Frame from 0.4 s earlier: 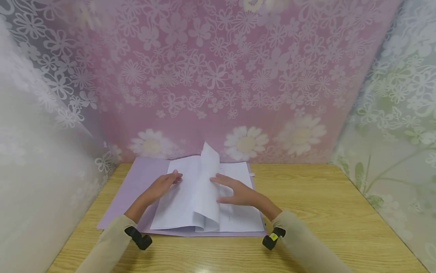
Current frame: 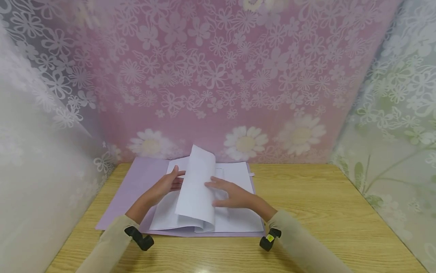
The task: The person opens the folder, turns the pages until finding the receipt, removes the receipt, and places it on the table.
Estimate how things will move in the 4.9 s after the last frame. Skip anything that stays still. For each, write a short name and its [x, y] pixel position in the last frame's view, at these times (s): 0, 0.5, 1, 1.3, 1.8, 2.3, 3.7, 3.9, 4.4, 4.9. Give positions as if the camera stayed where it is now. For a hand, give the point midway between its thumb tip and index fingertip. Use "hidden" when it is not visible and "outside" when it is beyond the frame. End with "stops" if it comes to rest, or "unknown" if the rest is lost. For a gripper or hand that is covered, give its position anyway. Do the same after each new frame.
white page with printed text: [198, 190] [189, 188] [182, 190] [180, 193] [180, 196] stops
left hand: [187, 169] [183, 173] [175, 180] [170, 184] [172, 188] [175, 189] stops
right hand: [214, 194] [209, 196] [211, 188] [219, 180] [235, 168] [249, 165] [249, 171] [249, 171] [245, 166] [245, 165]

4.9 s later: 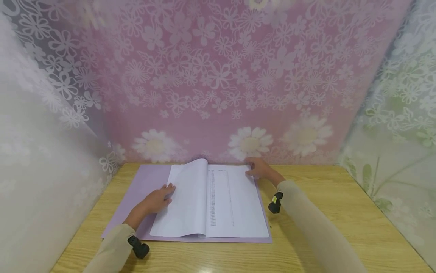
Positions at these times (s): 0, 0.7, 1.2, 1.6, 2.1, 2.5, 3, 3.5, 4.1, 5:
white page with printed table: [233, 199] [233, 200] [232, 198] [231, 197] [225, 198] [223, 196] [213, 194] [197, 192] [188, 194] [184, 200]
left hand: [178, 192] [179, 193] [178, 193] [178, 193] [178, 192] [182, 188] [201, 177] [198, 176] [180, 180] [179, 189]
right hand: [250, 166] [249, 164] [249, 162] [251, 175] [243, 189] [234, 192] [224, 193] [218, 195] [226, 191] [252, 175]

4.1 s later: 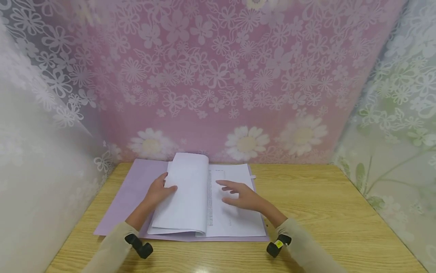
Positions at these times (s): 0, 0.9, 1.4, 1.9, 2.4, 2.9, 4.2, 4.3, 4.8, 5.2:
white page with printed table: [232, 206] [232, 206] [232, 206] [232, 206] [232, 206] [230, 198] stops
left hand: [176, 179] [176, 189] [180, 192] stops
right hand: [224, 190] [249, 174] [253, 167] [251, 166] [250, 166] [251, 164] [246, 165] [246, 164] [245, 161] [246, 170]

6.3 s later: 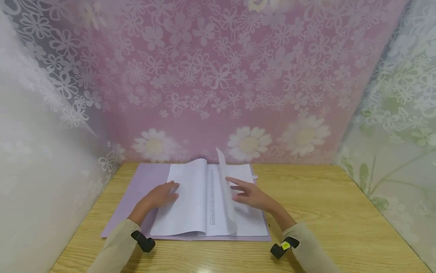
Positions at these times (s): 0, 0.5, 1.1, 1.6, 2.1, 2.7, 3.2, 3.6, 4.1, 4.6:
white page with printed table: [223, 195] [218, 193] [200, 191] [192, 193] [187, 196] [186, 198] stops
white page with printed table: [249, 216] [249, 216] [249, 216] [249, 216] [249, 216] [249, 216] [249, 216] [249, 216] [249, 216] [228, 190]
left hand: [184, 189] [196, 173] [198, 172] [185, 178] [178, 183] [183, 191] [183, 195] stops
right hand: [234, 187] [227, 190] [220, 194] [218, 195] [228, 181] [246, 171] [253, 168] stops

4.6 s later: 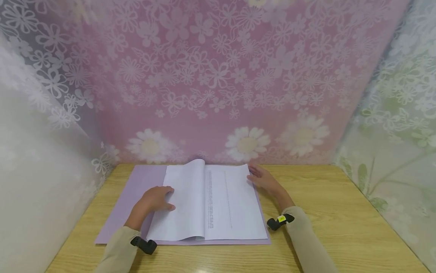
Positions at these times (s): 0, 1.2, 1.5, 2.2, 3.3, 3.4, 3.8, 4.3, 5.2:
white page with printed table: [231, 200] [235, 202] [235, 204] [232, 205] [194, 197] [192, 197] [188, 198] [187, 199] [187, 203]
left hand: [178, 200] [179, 199] [179, 199] [197, 177] [183, 179] [181, 180] [176, 183] [177, 186] [183, 192]
right hand: [253, 169] [249, 172] [243, 178] [226, 184] [216, 188] [218, 185] [233, 170] [248, 167] [251, 173]

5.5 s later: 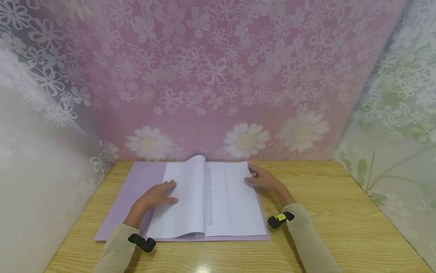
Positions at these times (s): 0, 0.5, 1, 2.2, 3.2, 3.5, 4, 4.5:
white page with printed table: [231, 197] [231, 197] [231, 195] [217, 193] [204, 196] [199, 196] [188, 194] [182, 196]
left hand: [182, 191] [182, 192] [182, 192] [191, 180] [189, 173] [184, 173] [176, 174] [173, 174]
right hand: [251, 170] [250, 167] [248, 164] [223, 185] [217, 185] [222, 179] [235, 170] [247, 167]

